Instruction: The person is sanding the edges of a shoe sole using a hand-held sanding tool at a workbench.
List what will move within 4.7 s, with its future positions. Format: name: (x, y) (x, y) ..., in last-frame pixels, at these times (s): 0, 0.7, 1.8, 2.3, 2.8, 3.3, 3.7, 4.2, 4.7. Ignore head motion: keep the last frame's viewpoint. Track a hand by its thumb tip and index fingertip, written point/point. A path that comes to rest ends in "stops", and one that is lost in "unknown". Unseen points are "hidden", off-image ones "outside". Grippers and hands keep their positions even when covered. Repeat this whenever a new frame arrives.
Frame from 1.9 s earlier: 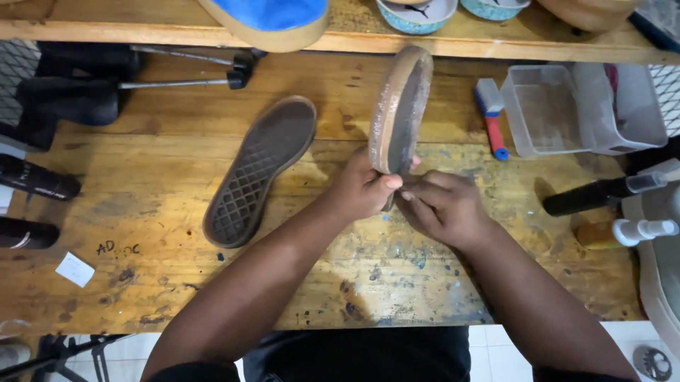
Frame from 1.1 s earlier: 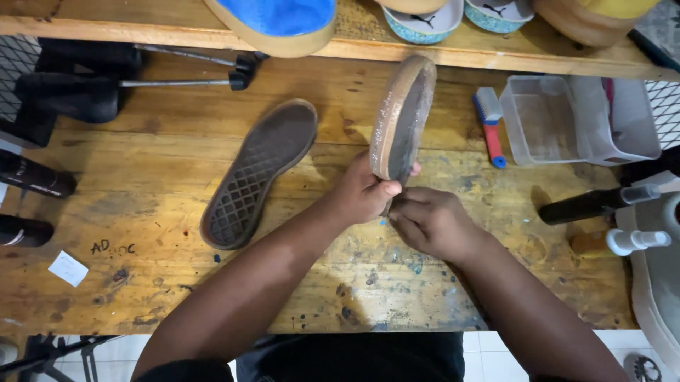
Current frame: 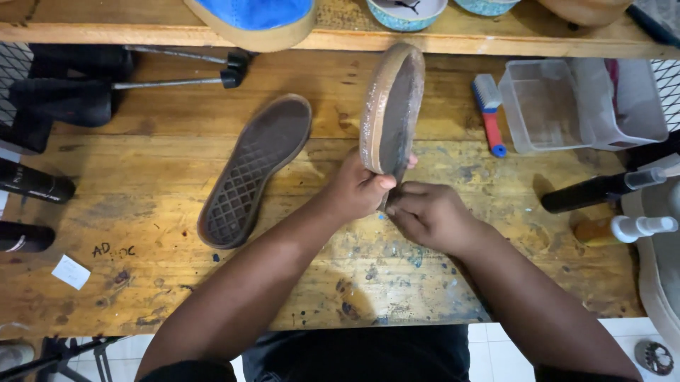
left hand: (398, 176)/(409, 162) (393, 172)/(407, 159) (399, 176)/(406, 162) (397, 173)/(406, 155) (400, 177)/(407, 146) (400, 174)/(408, 162) stops
right hand: (388, 207)/(388, 211) (394, 203)/(391, 210) (392, 203)/(390, 209) (389, 207)/(386, 216) (393, 203)/(397, 203) (398, 196)/(400, 197) (404, 190)/(398, 194) (395, 199)/(391, 206) (390, 207)/(389, 216)

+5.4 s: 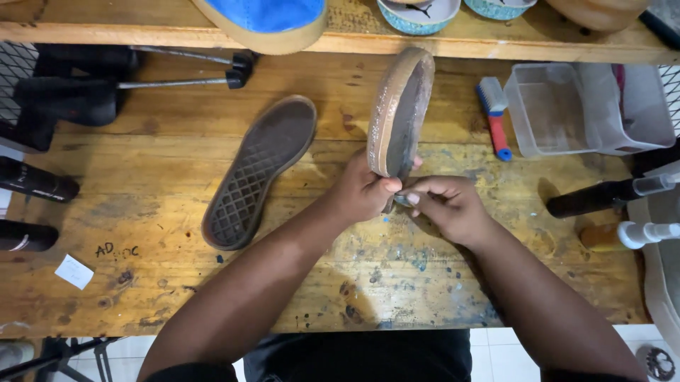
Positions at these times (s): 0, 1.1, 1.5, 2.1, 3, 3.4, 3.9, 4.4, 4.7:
right hand: (412, 188)/(402, 193) (406, 193)/(398, 189) (403, 198)/(395, 193) (400, 204)/(398, 202) (401, 203)/(398, 200) (400, 204)/(398, 202) (402, 201)/(401, 199) (397, 210)/(394, 209) (391, 212)/(385, 212)

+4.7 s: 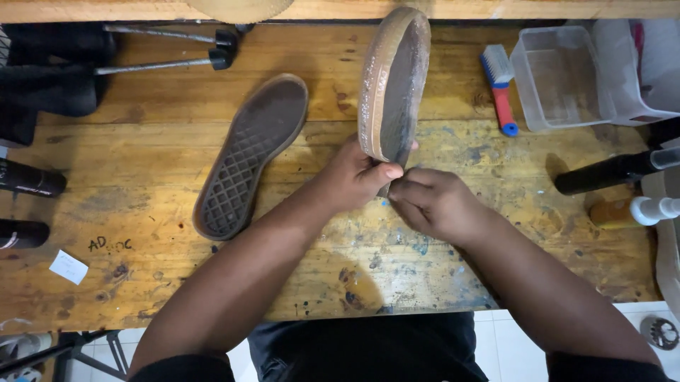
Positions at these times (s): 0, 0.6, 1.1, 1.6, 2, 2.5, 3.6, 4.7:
right hand: (392, 195)/(385, 195) (399, 186)/(393, 186) (395, 190)/(391, 189) (396, 189)/(387, 190) (398, 188)/(394, 189) (393, 189)/(390, 189) (395, 196)/(388, 195) (403, 173)/(403, 172)

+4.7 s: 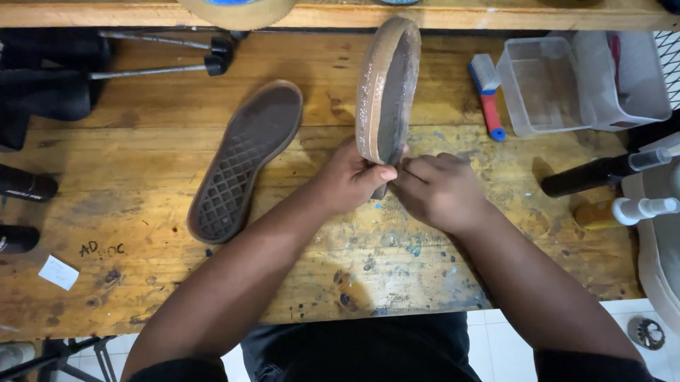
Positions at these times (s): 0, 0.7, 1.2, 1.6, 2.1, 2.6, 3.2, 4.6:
left hand: (397, 169)/(406, 147) (403, 166)/(404, 154) (398, 163)/(402, 157) (394, 167)/(404, 149) (395, 165)/(401, 150) (395, 167)/(403, 151) (393, 166)/(402, 144) (394, 163)/(394, 158)
right hand: (396, 177)/(396, 175) (393, 184)/(393, 185) (396, 184)/(394, 186) (396, 180)/(393, 191) (387, 195)/(384, 204) (388, 194)/(385, 202) (386, 194)/(384, 201) (417, 167)/(414, 157)

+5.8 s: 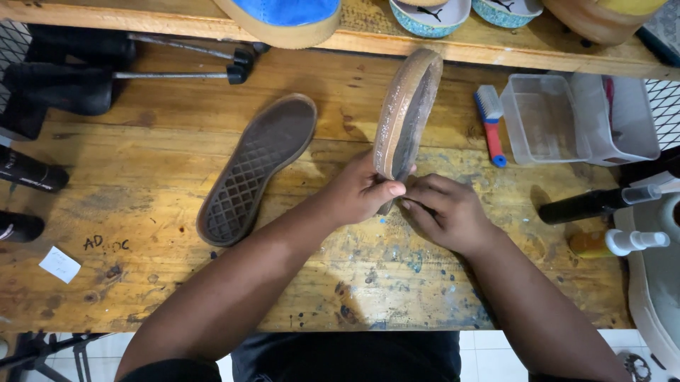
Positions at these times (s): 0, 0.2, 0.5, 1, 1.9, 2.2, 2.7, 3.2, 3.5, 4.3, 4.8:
left hand: (401, 183)/(409, 166) (401, 182)/(412, 165) (398, 180)/(411, 162) (402, 184)/(409, 155) (401, 183)/(408, 157) (402, 185)/(409, 154) (402, 184)/(410, 150) (405, 188)/(409, 144) (405, 185)/(410, 141) (405, 190)/(407, 146) (404, 187)/(406, 152)
right hand: (402, 199)/(394, 193) (399, 198)/(394, 189) (403, 197)/(400, 183) (402, 196)/(400, 193) (395, 203)/(401, 204) (395, 191)/(404, 203) (403, 197)/(405, 202) (399, 194)/(409, 208) (398, 197)/(407, 206) (395, 201)/(406, 212) (395, 203)/(406, 214)

